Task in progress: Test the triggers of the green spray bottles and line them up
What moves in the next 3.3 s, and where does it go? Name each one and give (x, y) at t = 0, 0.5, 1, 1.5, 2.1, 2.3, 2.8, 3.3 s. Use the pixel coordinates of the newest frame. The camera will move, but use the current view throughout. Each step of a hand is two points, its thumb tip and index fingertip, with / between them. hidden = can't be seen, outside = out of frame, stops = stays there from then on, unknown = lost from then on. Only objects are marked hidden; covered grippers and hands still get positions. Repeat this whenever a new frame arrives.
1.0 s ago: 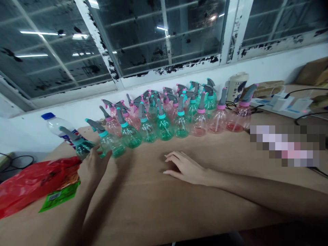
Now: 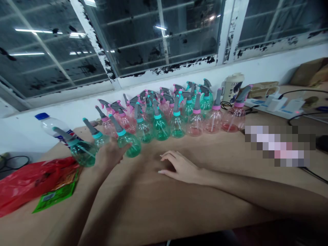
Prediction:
green spray bottle: (127, 141) (175, 155) (191, 150) (193, 155) (188, 155) (186, 153) (181, 145) (184, 149)
right hand: (161, 173)/(162, 162) (160, 160)/(164, 132) (180, 139)/(179, 138) (183, 149)/(182, 141) (176, 141)/(173, 132) (176, 139)/(171, 132) (172, 135)/(167, 127) (171, 138)/(169, 131)

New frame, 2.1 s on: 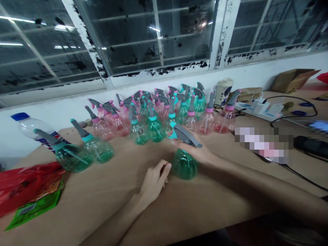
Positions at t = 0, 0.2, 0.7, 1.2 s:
green spray bottle: (184, 157) (182, 156) (177, 148) (180, 151)
left hand: (169, 165)/(169, 172) (161, 160)/(162, 164) (167, 167)/(161, 155) (167, 167)/(161, 154)
right hand: (172, 144)/(169, 135) (172, 142)/(167, 135) (168, 138)/(162, 129) (167, 141)/(165, 134)

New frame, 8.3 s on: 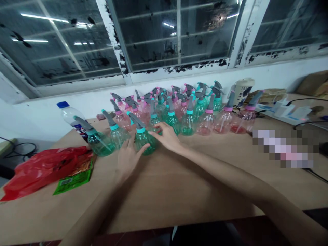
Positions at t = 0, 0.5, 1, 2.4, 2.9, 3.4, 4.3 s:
green spray bottle: (144, 137) (140, 132) (139, 130) (137, 126) stops
green spray bottle: (156, 122) (156, 122) (156, 122) (154, 129) (152, 127) (176, 150) (223, 164)
green spray bottle: (99, 141) (99, 141) (99, 141) hidden (101, 134) stops
left hand: (147, 144)/(135, 133) (142, 137)/(131, 128) (141, 135)/(130, 127) unknown
right hand: (150, 132)/(152, 128) (151, 120)/(160, 116) (148, 120)/(157, 118) (148, 125)/(156, 120) (146, 123)/(154, 118) (171, 151)/(170, 144) (216, 149)/(213, 137)

